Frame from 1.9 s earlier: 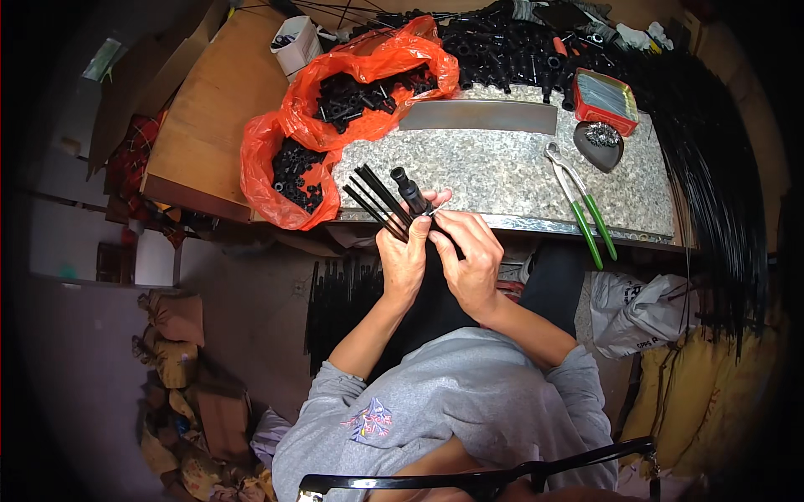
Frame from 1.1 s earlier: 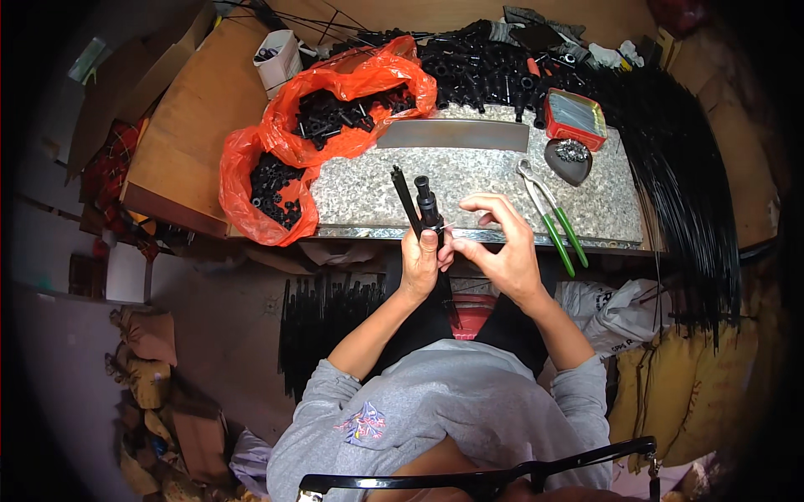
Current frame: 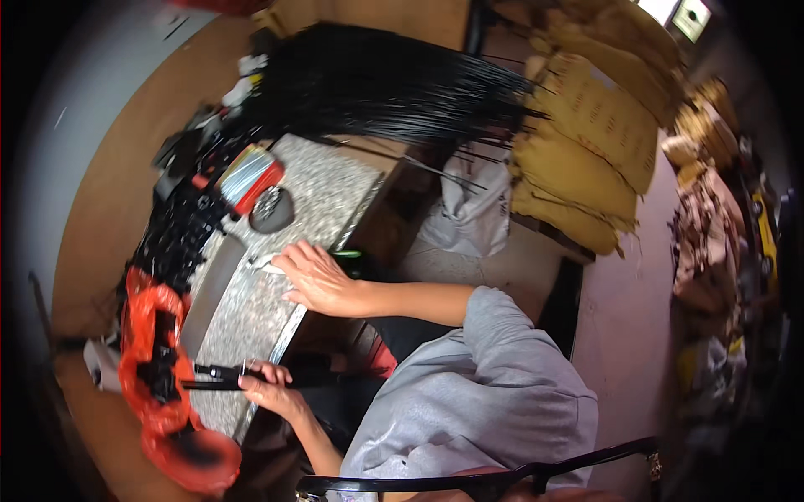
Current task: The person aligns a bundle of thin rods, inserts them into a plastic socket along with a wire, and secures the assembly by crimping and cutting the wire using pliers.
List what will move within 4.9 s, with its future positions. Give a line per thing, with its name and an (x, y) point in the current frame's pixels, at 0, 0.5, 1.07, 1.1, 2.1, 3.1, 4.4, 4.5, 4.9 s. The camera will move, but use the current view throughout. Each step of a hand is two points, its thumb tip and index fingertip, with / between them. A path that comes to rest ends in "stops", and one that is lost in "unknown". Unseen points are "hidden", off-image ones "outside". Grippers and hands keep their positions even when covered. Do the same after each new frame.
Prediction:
green-handled pliers: (304, 262) (304, 260) (327, 348) (322, 348) (315, 355) (317, 358) (310, 359) (312, 355) (315, 345)
left hand: (236, 379)/(257, 366) (238, 368)/(257, 355) (251, 373)/(271, 340) (251, 376)/(271, 343) (254, 385)/(271, 349) (252, 390)/(272, 350) (244, 394)/(276, 350) (246, 393)/(277, 347) (254, 385)/(278, 339)
right hand: (287, 300)/(280, 272) (301, 276)/(313, 259) (360, 342)/(342, 337) (357, 341)/(338, 335) (356, 340)/(332, 330) (352, 356)/(358, 348) (349, 363)/(362, 357) (350, 360)/(365, 353) (352, 350)/(373, 338)

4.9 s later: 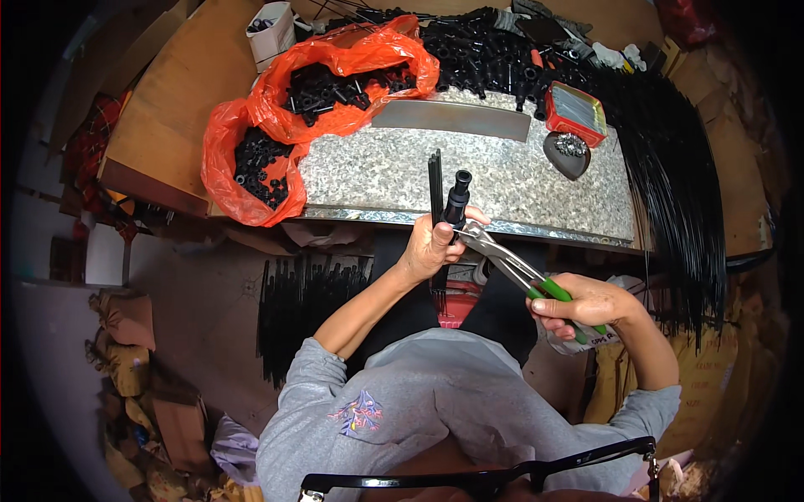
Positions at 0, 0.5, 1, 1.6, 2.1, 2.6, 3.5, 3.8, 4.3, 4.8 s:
bundle of thin black rods with plastic socket: (445, 227) (433, 221) (432, 223) (437, 236) (432, 225) (438, 229) (429, 223) (428, 221) (431, 222) (440, 225)
green-handled pliers: (521, 274) (503, 264) (497, 203) (489, 206) (518, 255) (523, 240) (514, 245) (509, 258) (510, 260) (512, 285)
left hand: (444, 228)/(483, 223) (435, 215)/(469, 208) (429, 224)/(458, 190) (444, 235)/(470, 218) (440, 223)/(451, 228) (448, 231)/(458, 214) (437, 216)/(448, 224) (428, 211)/(453, 204) (431, 207)/(462, 219) (438, 218)/(473, 224)
right hand: (529, 308)/(545, 319) (510, 298)/(519, 296) (461, 241)/(479, 224) (460, 240)/(471, 219) (538, 275)/(534, 254) (549, 252)/(549, 221) (538, 290)/(542, 239) (534, 296)/(537, 274) (530, 301)/(528, 284) (536, 295)/(523, 318)

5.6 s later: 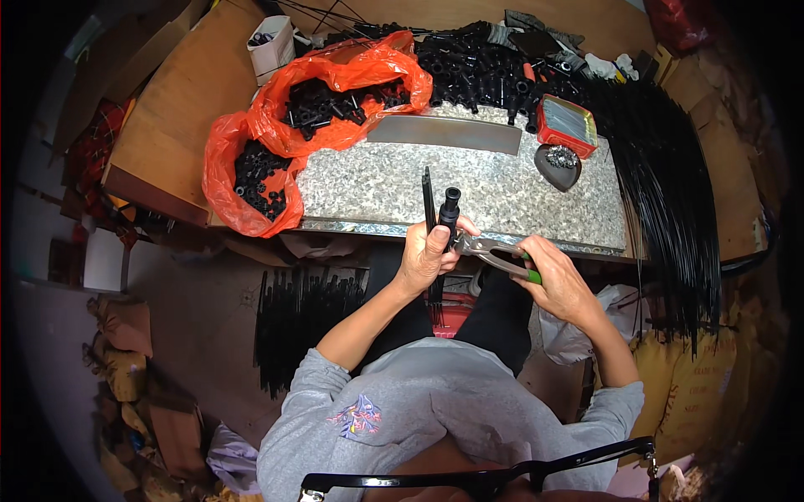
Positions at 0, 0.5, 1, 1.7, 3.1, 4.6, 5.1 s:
green-handled pliers: (509, 259) (510, 250) (579, 143) (587, 141) (567, 141) (507, 217) (507, 215)
left hand: (441, 228)/(474, 236) (463, 224)/(478, 220) (452, 231)/(468, 220) (453, 238)/(472, 226) unknown
right hand: (520, 274)/(529, 254) (515, 251)/(532, 254) (580, 164)/(589, 154) (574, 161)/(580, 155) (575, 160)/(582, 150) (462, 239)/(476, 227) (460, 241)/(477, 226)

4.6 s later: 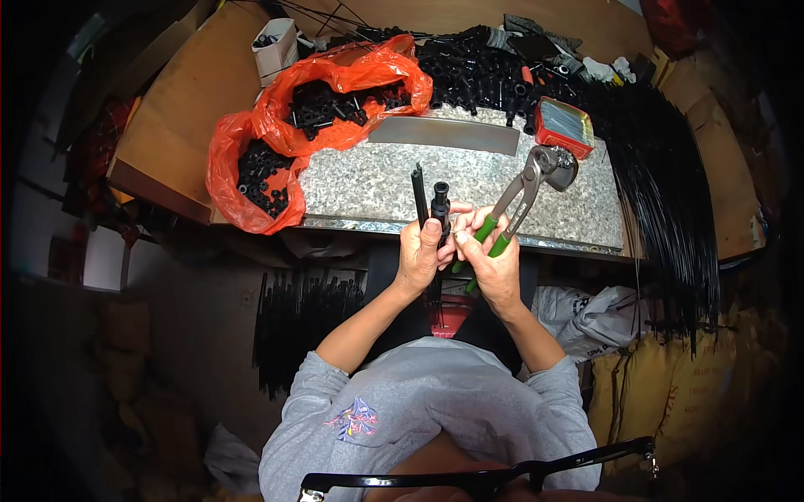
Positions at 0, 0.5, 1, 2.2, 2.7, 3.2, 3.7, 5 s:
bundle of thin black rods with plastic socket: (433, 235) (434, 235) (432, 234) (412, 229) (416, 233) stops
green-handled pliers: (505, 213) (505, 212) (503, 208) (495, 250) (500, 245) (504, 241) (490, 262) (494, 278)
left hand: (433, 218)/(466, 209) (432, 219)/(466, 211) (430, 218)/(465, 212) (405, 213)/(450, 220) (411, 216)/(454, 228) (417, 213)/(453, 224) (411, 223)/(448, 223) (407, 227)/(450, 223)
right hand: (461, 235)/(475, 223) (459, 237)/(475, 222) (459, 233)/(473, 224) (513, 259)/(526, 252) (516, 251)/(527, 242) (527, 257)/(528, 233) (501, 282)/(514, 271) (486, 295)/(492, 305)

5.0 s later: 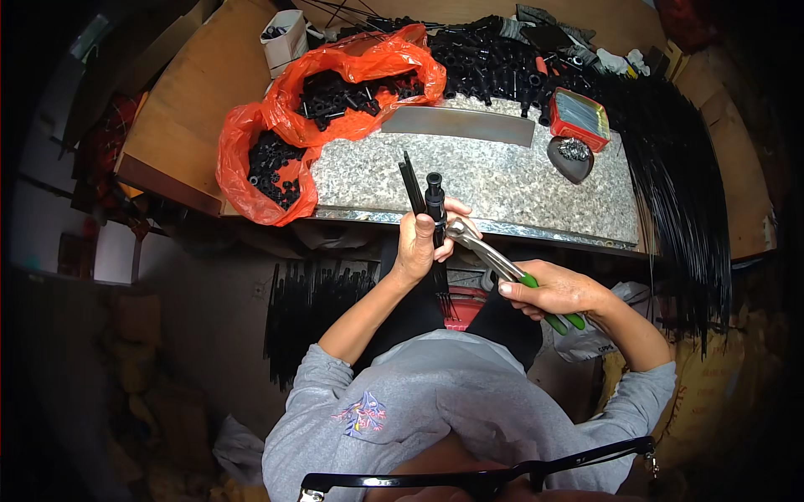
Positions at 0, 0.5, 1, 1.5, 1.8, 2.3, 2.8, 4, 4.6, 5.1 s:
bundle of thin black rods with plastic socket: (430, 226) (427, 224) (338, 270) (493, 273) (488, 246) (497, 248) (492, 246) (494, 255) (490, 249) (491, 248)
green-handled pliers: (509, 271) (503, 262) (544, 212) stops
left hand: (420, 218)/(463, 214) (436, 214)/(457, 204) (287, 233)/(303, 225) (464, 280)/(478, 301) (466, 241)/(463, 253) (518, 214)/(516, 180) (508, 206)/(503, 188) (518, 230)/(505, 217) (493, 201)/(486, 159) (288, 160)/(279, 161)
right hand: (500, 289)/(505, 299) (494, 275)/(501, 279) (485, 355)/(475, 322) (494, 291)/(493, 273) (475, 282)/(474, 261) (516, 217)/(518, 196) (508, 212)/(508, 201) (519, 222)/(522, 217) (528, 211)/(551, 190) (527, 216)/(551, 191)

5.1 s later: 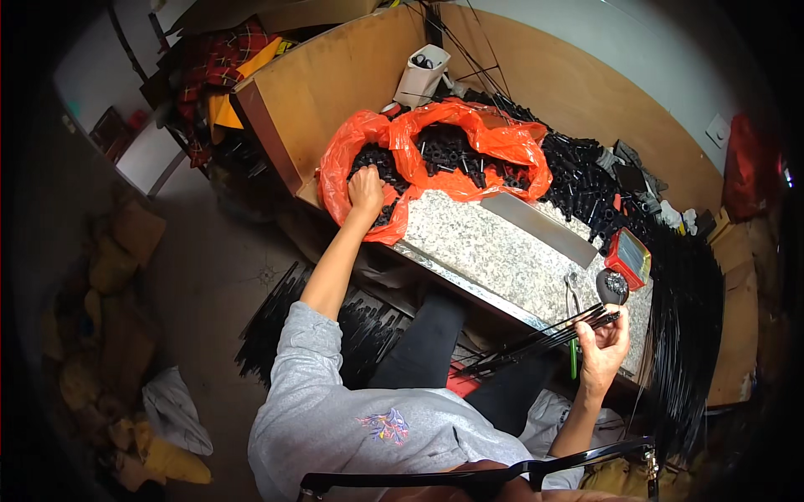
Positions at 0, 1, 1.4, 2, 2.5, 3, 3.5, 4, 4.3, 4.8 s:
bundle of thin black rods with plastic socket: (540, 340) (542, 332) (544, 325) (543, 323) (543, 328) (542, 329) (539, 330) (535, 335) (544, 326) (528, 336)
round black plastic cap: hidden (565, 253) (572, 271) (572, 272) (573, 277) (570, 279) (571, 277) (558, 285) (556, 296) (541, 307)
left hand: (381, 181)/(373, 177) (565, 258)/(568, 246) (562, 272)/(578, 264) (567, 285)/(576, 264) (568, 287)/(573, 266) (566, 281)/(579, 276) (569, 295)/(578, 267) (562, 301)/(566, 280) (558, 314)/(573, 294) (547, 326)/(549, 313)
right hand: (578, 325)/(602, 313) (553, 314)/(567, 294) (556, 304)/(568, 280) (552, 302)/(563, 276) (555, 305)/(559, 276) (551, 303)/(551, 280) (557, 306)/(567, 299) (550, 313)/(557, 304) (553, 315)/(562, 303) (539, 322)/(547, 313)

